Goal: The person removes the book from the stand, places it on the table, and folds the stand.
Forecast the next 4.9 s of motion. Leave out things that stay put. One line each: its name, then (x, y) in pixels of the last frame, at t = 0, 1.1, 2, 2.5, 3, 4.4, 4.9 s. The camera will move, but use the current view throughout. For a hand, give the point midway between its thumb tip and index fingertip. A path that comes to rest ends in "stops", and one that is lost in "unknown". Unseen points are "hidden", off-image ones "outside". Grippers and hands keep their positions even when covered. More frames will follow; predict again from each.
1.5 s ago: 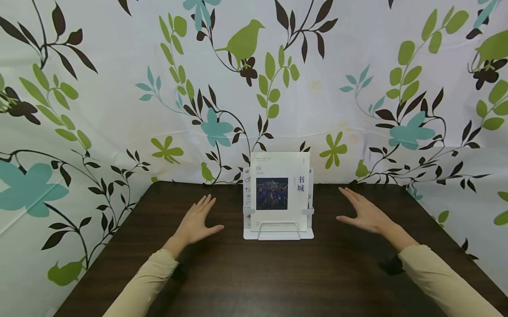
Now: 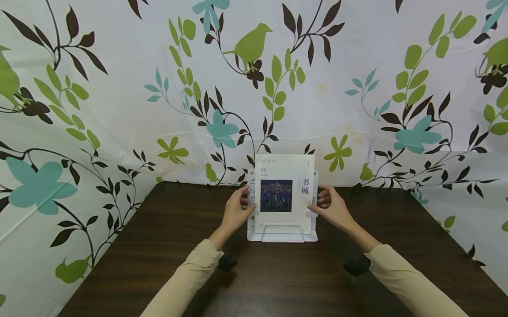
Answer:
white book with dark cover picture: (283, 194) (283, 194) (284, 195) (284, 195) (283, 193) (288, 172) (297, 184)
left hand: (249, 197) (253, 197) (254, 199) (254, 197) (253, 197) (254, 176) (265, 188)
right hand: (314, 198) (310, 198) (311, 198) (310, 197) (310, 195) (315, 173) (326, 182)

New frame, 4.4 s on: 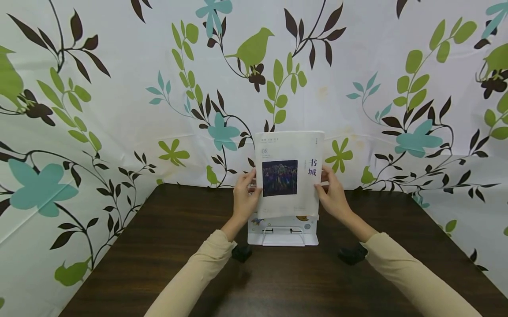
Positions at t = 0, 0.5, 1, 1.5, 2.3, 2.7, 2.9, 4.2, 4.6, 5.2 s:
white book with dark cover picture: (289, 174) (299, 187) (316, 203) (336, 222) (361, 246) (366, 251) (367, 251) (367, 254) stops
left hand: (256, 179) (266, 191) (283, 205) (304, 222) (332, 245) (335, 251) (336, 252) (340, 260) (340, 262) (335, 258)
right hand: (317, 176) (328, 185) (344, 199) (362, 221) (383, 246) (389, 251) (390, 251) (392, 255) (395, 257) (392, 245)

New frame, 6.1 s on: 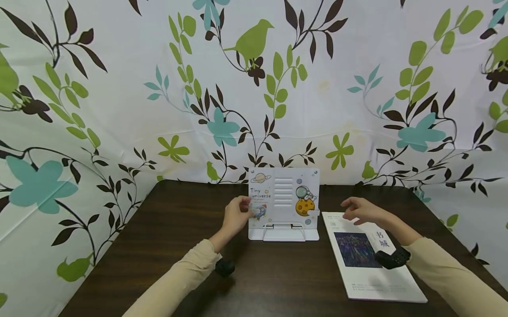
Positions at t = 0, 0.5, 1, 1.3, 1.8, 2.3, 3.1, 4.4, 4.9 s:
white folding book stand with space cartoons: (283, 203) (284, 204) (283, 203) (283, 203) (283, 203) (283, 204) (283, 213) (286, 220) (286, 220)
left hand: (250, 209) (247, 201) (248, 202) (248, 202) (247, 202) (247, 204) (251, 223) (255, 212) (257, 202)
right hand: (344, 215) (323, 204) (318, 202) (318, 202) (319, 202) (318, 201) (314, 198) (319, 200) (308, 238)

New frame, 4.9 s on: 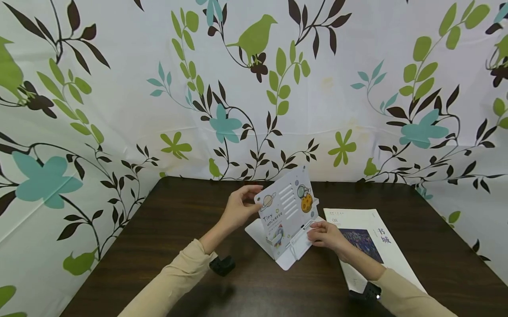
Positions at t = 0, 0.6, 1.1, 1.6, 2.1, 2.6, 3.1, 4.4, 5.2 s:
white folding book stand with space cartoons: (288, 217) (288, 217) (287, 217) (289, 220) (296, 222) (299, 222) (299, 222) (298, 222) (302, 223)
left hand: (260, 198) (260, 201) (261, 204) (272, 214) (286, 220) (293, 223) (289, 224) (274, 241) (273, 241)
right hand: (310, 234) (300, 235) (299, 234) (304, 230) (308, 228) (310, 226) (312, 227) (297, 232) (305, 232)

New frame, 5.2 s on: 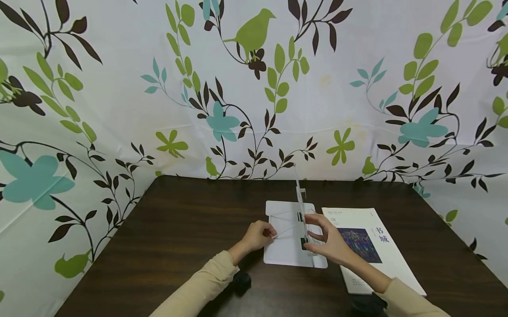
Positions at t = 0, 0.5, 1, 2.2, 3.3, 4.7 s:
white folding book stand with space cartoons: (301, 223) (305, 224) (305, 224) (293, 220) (286, 223) (284, 232)
left hand: (272, 241) (273, 241) (274, 241) (274, 206) (258, 218) (244, 247)
right hand: (304, 232) (310, 231) (310, 231) (294, 235) (289, 242) (287, 253)

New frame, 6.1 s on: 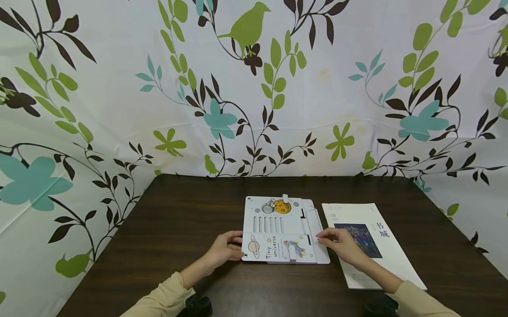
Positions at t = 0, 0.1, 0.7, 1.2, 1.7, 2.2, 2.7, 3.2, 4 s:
right hand: (318, 242) (318, 242) (314, 245) (313, 247) (306, 240) (290, 256) (289, 258) (288, 251) unknown

